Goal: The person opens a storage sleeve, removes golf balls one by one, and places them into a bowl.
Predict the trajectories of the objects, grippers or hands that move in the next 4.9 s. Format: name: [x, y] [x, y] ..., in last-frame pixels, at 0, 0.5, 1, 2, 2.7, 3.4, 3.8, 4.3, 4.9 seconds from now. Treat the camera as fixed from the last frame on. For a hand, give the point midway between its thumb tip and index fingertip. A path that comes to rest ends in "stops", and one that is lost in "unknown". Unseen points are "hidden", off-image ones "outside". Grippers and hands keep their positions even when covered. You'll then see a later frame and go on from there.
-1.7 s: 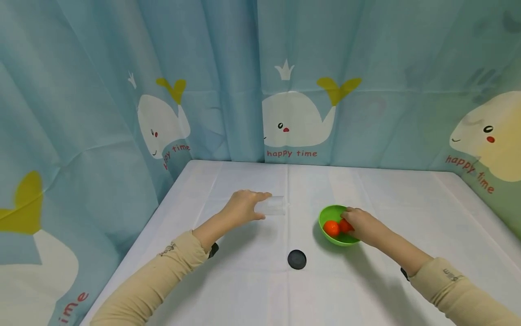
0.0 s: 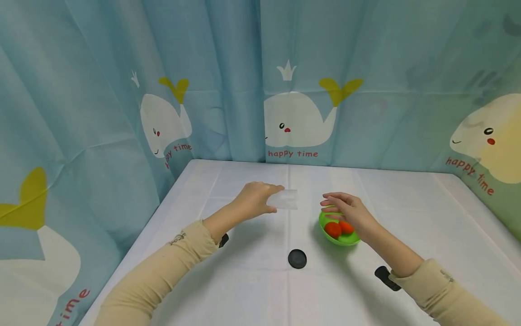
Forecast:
clear plastic storage sleeve: [269, 199] [283, 194] [284, 189] [282, 189] [280, 191] [278, 190] [276, 191] [274, 194] [274, 200]
blue golf ball: hidden hidden hidden [305, 201] [306, 200] [310, 198] [311, 199] [316, 200] [324, 202]
left hand: [281, 202] [294, 197] [294, 195] [289, 195] [287, 195] [286, 195] [286, 195] [283, 197] [281, 202]
right hand: [326, 197] [320, 196] [313, 194] [310, 197] [309, 195] [313, 195] [313, 196] [318, 197] [324, 200]

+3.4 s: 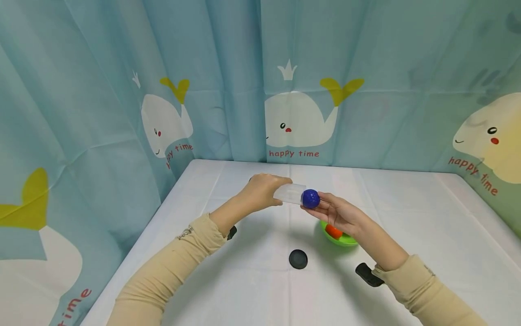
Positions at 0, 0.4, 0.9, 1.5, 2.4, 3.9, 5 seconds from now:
clear plastic storage sleeve: [278, 190] [277, 191] [274, 194] [275, 201] [272, 205] [262, 218] [260, 223]
blue golf ball: [310, 198] [311, 199] [317, 201] [325, 203] [331, 205] [336, 210] [338, 214]
left hand: [287, 195] [286, 195] [283, 197] [281, 202] [277, 204] [265, 220] [263, 221]
right hand: [314, 195] [313, 196] [319, 197] [325, 200] [329, 206] [334, 212] [335, 214]

